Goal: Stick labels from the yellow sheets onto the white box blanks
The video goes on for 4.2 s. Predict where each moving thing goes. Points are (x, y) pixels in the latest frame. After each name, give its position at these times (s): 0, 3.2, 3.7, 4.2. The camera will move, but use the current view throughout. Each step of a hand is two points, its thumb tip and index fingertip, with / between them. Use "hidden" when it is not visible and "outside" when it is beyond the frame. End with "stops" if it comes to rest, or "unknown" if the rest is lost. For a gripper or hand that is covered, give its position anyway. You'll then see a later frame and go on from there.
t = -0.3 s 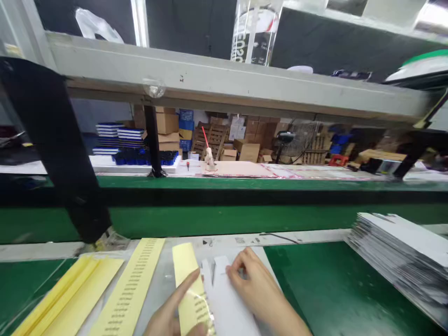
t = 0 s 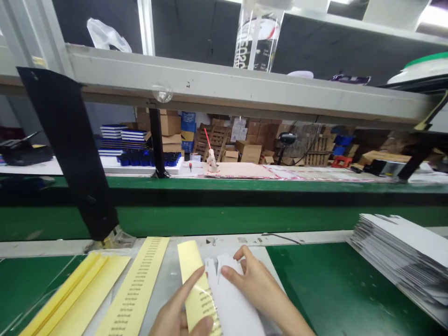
white box blank: (237, 304) (306, 299) stops
right hand: (227, 265)/(236, 263) (232, 259)/(240, 275) (232, 260)/(237, 274) (231, 257)/(237, 255)

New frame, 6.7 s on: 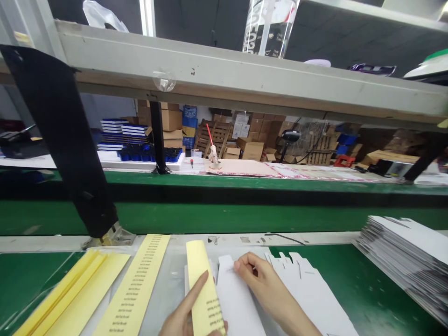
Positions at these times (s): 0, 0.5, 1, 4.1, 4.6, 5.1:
white box blank: (239, 303) (239, 303) (240, 309) (319, 306) stops
right hand: (236, 259)/(243, 276) (235, 261)/(242, 277) (233, 262)/(240, 263) (237, 270)/(246, 290) (237, 273)/(245, 289) (233, 270)/(250, 285)

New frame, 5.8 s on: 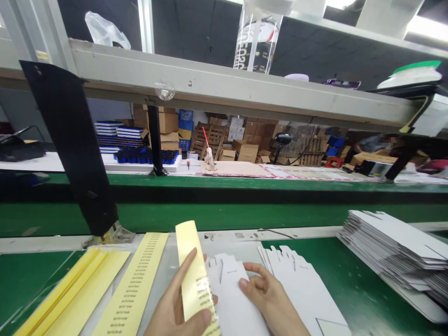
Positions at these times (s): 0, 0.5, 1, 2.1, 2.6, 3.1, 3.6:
white box blank: (242, 301) (308, 295) (303, 289) (303, 289) (303, 289) (303, 289) hidden
white box blank: hidden (231, 296) (231, 296) (231, 296) (231, 296) (234, 296) (289, 288)
left hand: (210, 301)/(193, 254) (212, 304)/(199, 254) (210, 314)/(201, 260) unknown
right hand: (241, 275)/(241, 268) (302, 265)/(300, 264) (215, 283)/(221, 298) (229, 261)/(238, 277) (229, 262)/(236, 264) (235, 279)/(237, 265) (298, 253)/(294, 245)

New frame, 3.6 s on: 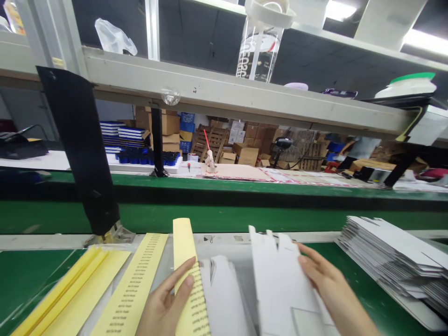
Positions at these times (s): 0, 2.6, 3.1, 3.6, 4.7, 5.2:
white box blank: (286, 290) (301, 290) (301, 290) (301, 290) hidden hidden
white box blank: (230, 301) (230, 301) (230, 301) (231, 301) (312, 292) (312, 292)
right hand: (296, 257)/(292, 249) (230, 268)/(231, 281) (230, 270)/(231, 282) (227, 267)/(230, 269) (217, 274)/(219, 288) (229, 257)/(235, 271)

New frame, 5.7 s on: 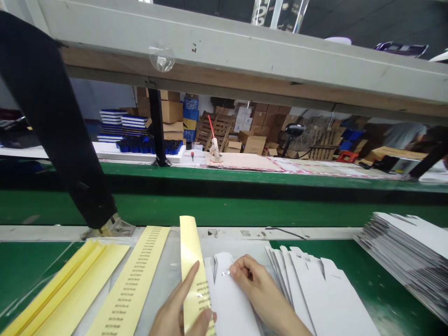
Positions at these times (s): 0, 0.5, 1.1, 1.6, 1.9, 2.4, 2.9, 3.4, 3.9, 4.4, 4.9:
white box blank: (235, 301) (235, 301) (238, 306) (325, 295) (333, 300) (333, 300) (333, 300) (333, 300) (333, 300) (333, 300) hidden
white box blank: hidden hidden hidden (239, 303) (239, 303) (239, 303) (239, 303) (239, 303) (239, 303) (241, 305) (343, 300)
left hand: (206, 300)/(194, 264) (207, 302)/(196, 263) (208, 296)/(198, 260) (211, 308)/(195, 261) unknown
right hand: (233, 264)/(237, 280) (235, 265)/(242, 277) (239, 271)/(240, 265) (337, 254)/(335, 247) (248, 276)/(247, 288) (234, 262)/(238, 277) (238, 260)/(245, 276) (238, 261)/(246, 277) (241, 263)/(249, 272) (242, 258)/(242, 265) (314, 258)/(312, 250)

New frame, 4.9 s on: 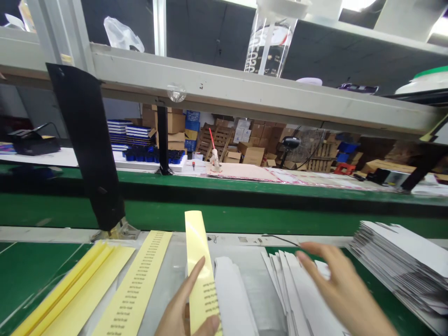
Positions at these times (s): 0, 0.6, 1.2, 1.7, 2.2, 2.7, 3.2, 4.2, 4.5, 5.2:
yellow label strip: (202, 273) (198, 274) (196, 275) (195, 275) (195, 279) (192, 276) (180, 271) (195, 272) (196, 271) (198, 274)
white box blank: (234, 301) (234, 301) (234, 301) (234, 301) (234, 301) (235, 300) (290, 287) (352, 294) stops
left hand: (217, 305)/(201, 260) (211, 305)/(198, 261) (204, 304)/(195, 264) (203, 303)/(195, 264) (203, 303)/(194, 264) (205, 287)/(190, 256) (196, 275)/(180, 249) (204, 299)/(194, 259) (207, 300)/(194, 263) (206, 307)/(198, 267)
right hand: (300, 257)/(300, 251) (226, 264)/(228, 278) (231, 261)/(236, 275) (232, 263)/(236, 276) (233, 262)/(237, 259) (232, 277)/(235, 264) (313, 245)/(313, 240) (232, 255)/(234, 271) (233, 262)/(236, 275) (232, 261)/(233, 274)

